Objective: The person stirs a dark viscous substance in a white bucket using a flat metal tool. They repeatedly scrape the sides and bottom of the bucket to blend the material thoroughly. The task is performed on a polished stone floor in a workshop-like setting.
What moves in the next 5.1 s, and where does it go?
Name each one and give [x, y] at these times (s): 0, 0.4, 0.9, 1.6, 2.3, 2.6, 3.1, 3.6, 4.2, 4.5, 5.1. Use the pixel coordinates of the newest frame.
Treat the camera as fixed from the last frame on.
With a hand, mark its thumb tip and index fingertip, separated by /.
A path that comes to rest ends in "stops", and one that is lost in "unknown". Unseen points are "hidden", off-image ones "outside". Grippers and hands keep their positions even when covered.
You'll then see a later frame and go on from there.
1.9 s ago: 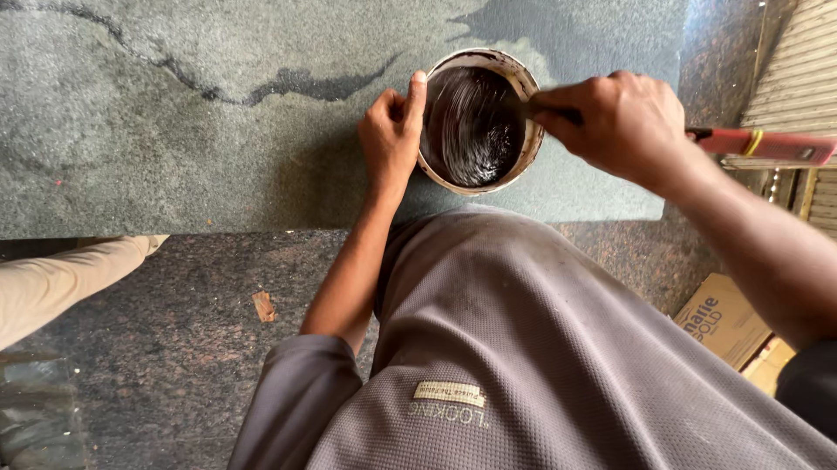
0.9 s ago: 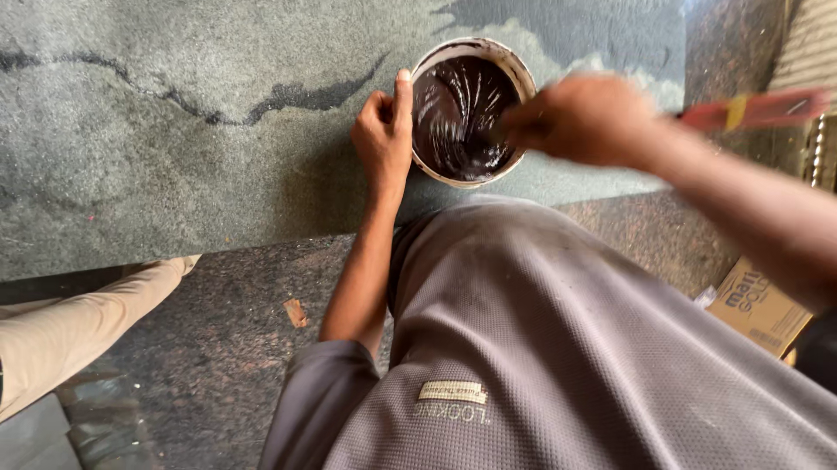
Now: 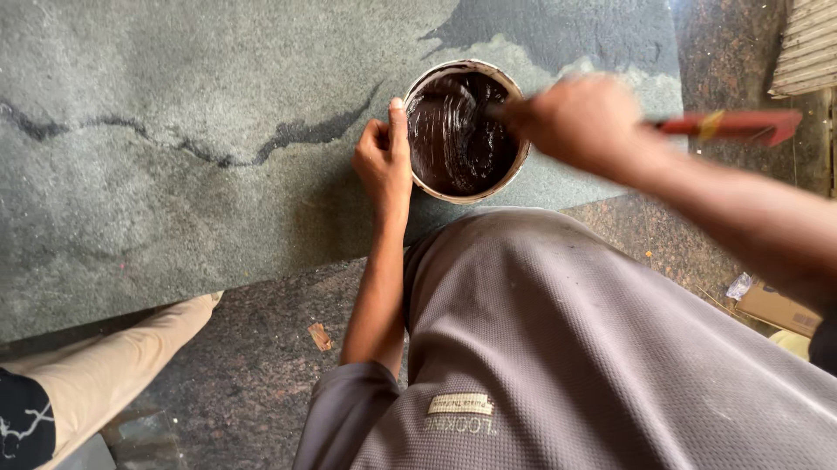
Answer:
white bucket of dark paste: [464, 131] [465, 131] [465, 133] [473, 130] [472, 129] [473, 127] [477, 123] [486, 124] [473, 129] stops
flat metal tool with red handle: [615, 121] [600, 139] [618, 142] [603, 144] [597, 137] [623, 86] [560, 31] [629, 61] [616, 80] [636, 125] [644, 104]
left hand: [396, 104]/[396, 146] [394, 105]/[393, 145] [395, 105]/[394, 147] [403, 106]/[404, 145] [401, 103]/[404, 144] [401, 101]/[401, 145] [416, 101]/[408, 142] [419, 103]/[414, 144] [404, 106]/[399, 146] [398, 101]/[397, 141] [402, 99]/[401, 140]
right hand: [506, 123]/[511, 118] [516, 128]/[510, 116] [495, 155]/[493, 150] [550, 154]/[541, 134] [565, 146]/[551, 135] [577, 98]/[561, 101] [530, 63]/[524, 49] [581, 106]/[589, 118] [562, 87]/[550, 71] [517, 160]/[519, 161] [525, 118]/[522, 110]

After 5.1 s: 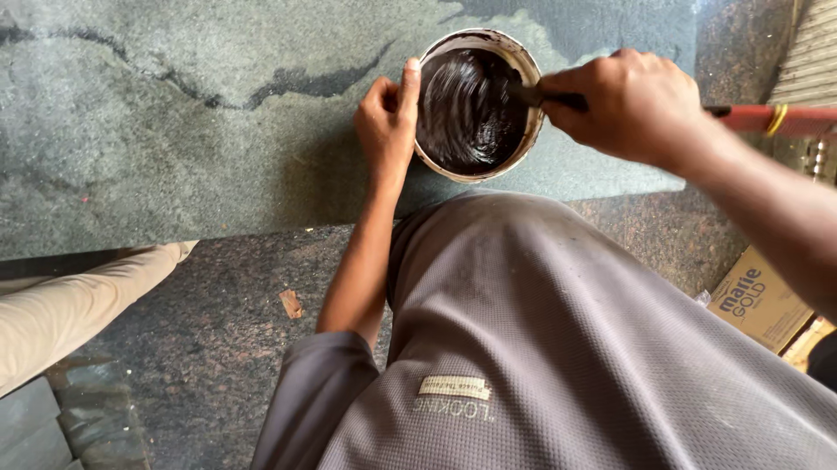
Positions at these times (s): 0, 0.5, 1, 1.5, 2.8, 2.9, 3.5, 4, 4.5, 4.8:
white bucket of dark paste: [476, 104] [480, 102] [478, 103] [477, 106] [478, 108] [475, 110] [461, 115] [462, 117] [466, 115] [469, 115]
flat metal tool with red handle: [654, 110] [621, 142] [643, 121] [646, 107] [636, 149] [632, 146] [595, 180] [623, 142] [612, 147] [610, 64]
left hand: [411, 66]/[403, 110] [413, 63]/[404, 110] [415, 62]/[404, 109] [412, 64]/[404, 108] [414, 68]/[402, 114] [407, 68]/[400, 112] [323, 96]/[380, 102] [394, 103]/[389, 98] [396, 102]/[396, 123] [402, 93]/[403, 118]
right hand: [535, 106]/[532, 98] [522, 114]/[558, 136] [501, 134]/[487, 125] [524, 110]/[537, 110] [514, 155]/[511, 150] [525, 146]/[517, 132] [519, 158]/[522, 133] [568, 122]/[566, 105] [533, 135]/[504, 125] [584, 58]/[549, 44]

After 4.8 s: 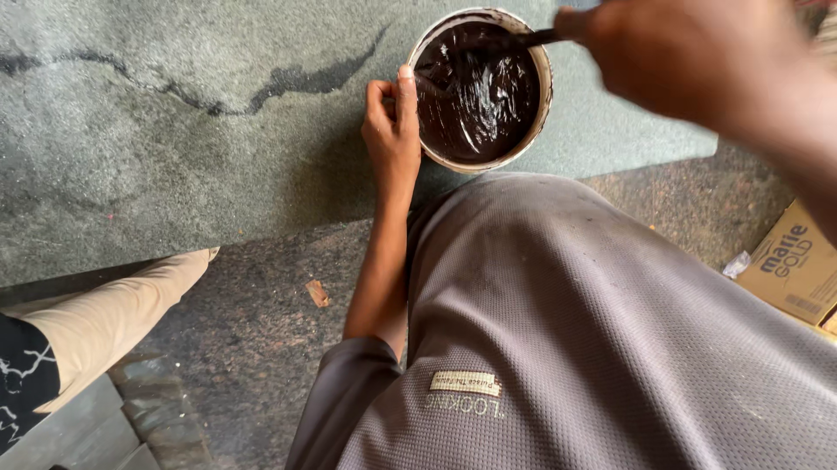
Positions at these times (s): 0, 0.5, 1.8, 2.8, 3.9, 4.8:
white bucket of dark paste: [477, 90] [484, 83] [484, 82] [495, 74] [508, 59] [530, 48]
flat metal tool with red handle: [628, 18] [666, 108] [625, 97] [625, 69] outside outside
left hand: [405, 75]/[408, 101] [407, 64]/[408, 94] [406, 64]/[410, 95] [418, 55]/[419, 88] [441, 35]/[437, 73] [466, 27]/[465, 60]
right hand: [598, 16]/[558, 3] [530, 131]/[518, 124] [594, 105]/[581, 101] [599, 66]/[608, 81] outside outside

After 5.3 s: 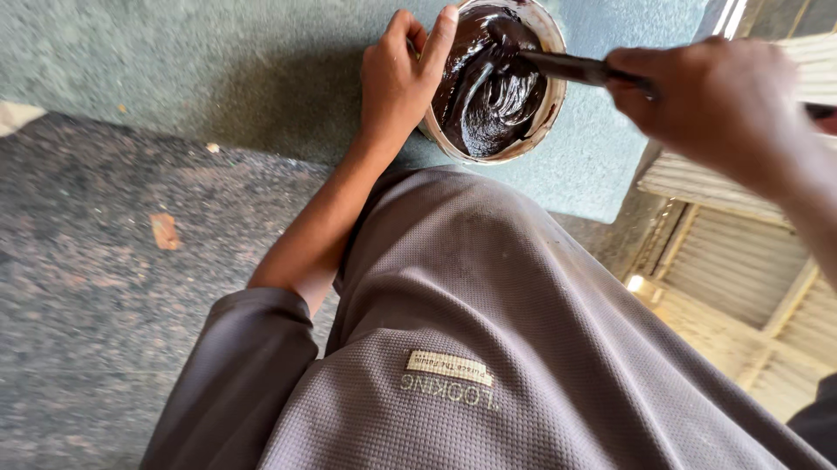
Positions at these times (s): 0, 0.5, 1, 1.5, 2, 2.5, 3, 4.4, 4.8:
white bucket of dark paste: [493, 80] [467, 79] [449, 84] [450, 85] [443, 80] [443, 74] [452, 74] [468, 81] [484, 77]
flat metal tool with red handle: [680, 87] [634, 133] [567, 168] [606, 155] [539, 170] [598, 145] [579, 131] [665, 83] [651, 104]
left hand: [449, 18]/[420, 55] [417, 17]/[393, 57] [397, 18]/[380, 52] [399, 15]/[380, 53] [393, 6]/[376, 44] outside/[379, 30] outside/[387, 28] [423, 9]/[396, 59] [441, 12]/[413, 56]
right hand: [618, 105]/[612, 78] [538, 108]/[542, 97] [462, 129]/[462, 121] [490, 120]/[481, 109] [489, 118]/[480, 103] [472, 110]/[465, 97] [507, 78]/[513, 94] [561, 68]/[546, 49] [571, 127]/[564, 120]

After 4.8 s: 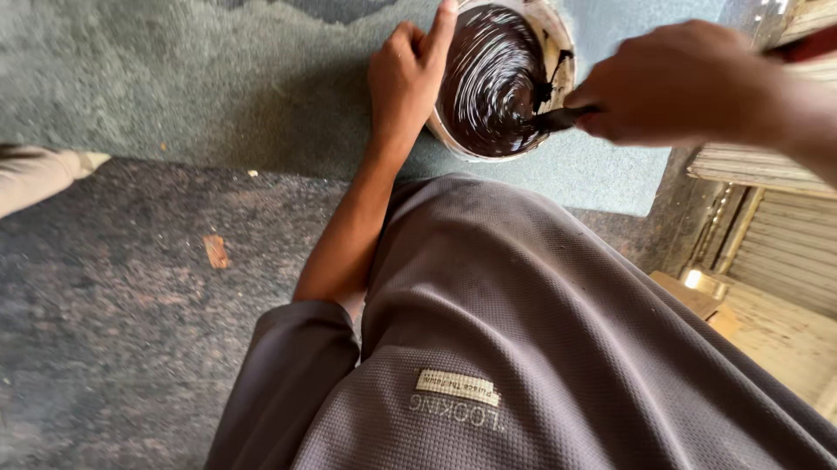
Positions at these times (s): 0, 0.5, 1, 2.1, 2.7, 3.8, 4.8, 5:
white bucket of dark paste: [500, 76] [498, 99] [490, 86] [458, 76] [477, 73] [448, 60] [436, 64] [461, 72]
flat metal tool with red handle: [687, 81] [681, 97] [650, 121] [577, 153] [628, 185] [542, 102] [613, 134] [618, 113]
left hand: [448, 18]/[426, 64] [446, 31]/[422, 65] [431, 22]/[409, 66] [401, 7]/[382, 59] [423, 8]/[407, 56] outside/[378, 49] [389, 5]/[367, 47] [422, 15]/[394, 47]
right hand: [597, 116]/[590, 110] [566, 107]/[563, 87] [553, 99]/[557, 85] [550, 143]/[542, 124] [611, 185]/[605, 163] [540, 88]/[544, 115] [612, 114]/[602, 131] [618, 101]/[613, 93]

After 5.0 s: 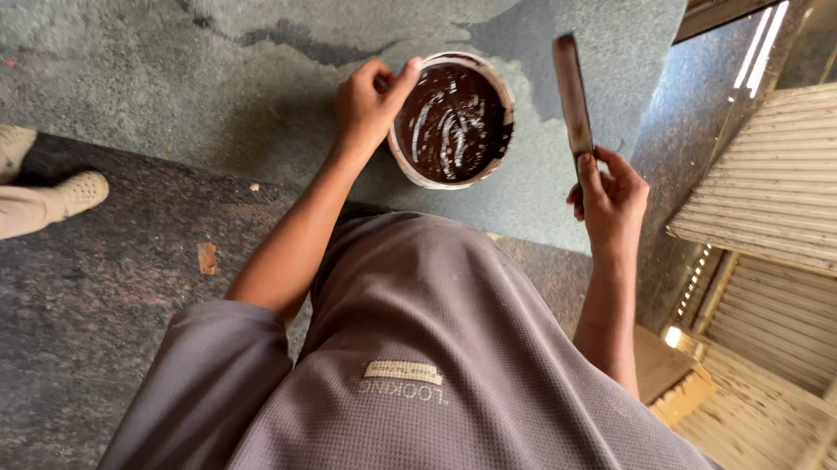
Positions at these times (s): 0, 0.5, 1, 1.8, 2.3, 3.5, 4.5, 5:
white bucket of dark paste: [450, 120] [482, 139] [472, 123] [453, 137] [448, 130] [454, 127] [449, 134] [448, 130]
flat metal tool with red handle: [587, 170] [672, 174] [665, 88] [582, 107] [588, 157] [591, 140] [548, 214] [551, 214]
left hand: [417, 69]/[393, 93] [454, 89]/[435, 104] [445, 65]/[423, 80] [409, 82]/[391, 98] [434, 61]/[400, 86] [448, 52]/[421, 67] [438, 60]/[415, 75] [438, 56]/[413, 69]
right hand: [586, 159]/[583, 152] [659, 168]/[652, 157] [591, 109]/[611, 101] [554, 124]/[568, 120] [550, 142]/[526, 125] [576, 150]/[560, 136] [490, 178]/[482, 151] [491, 177]/[492, 167]

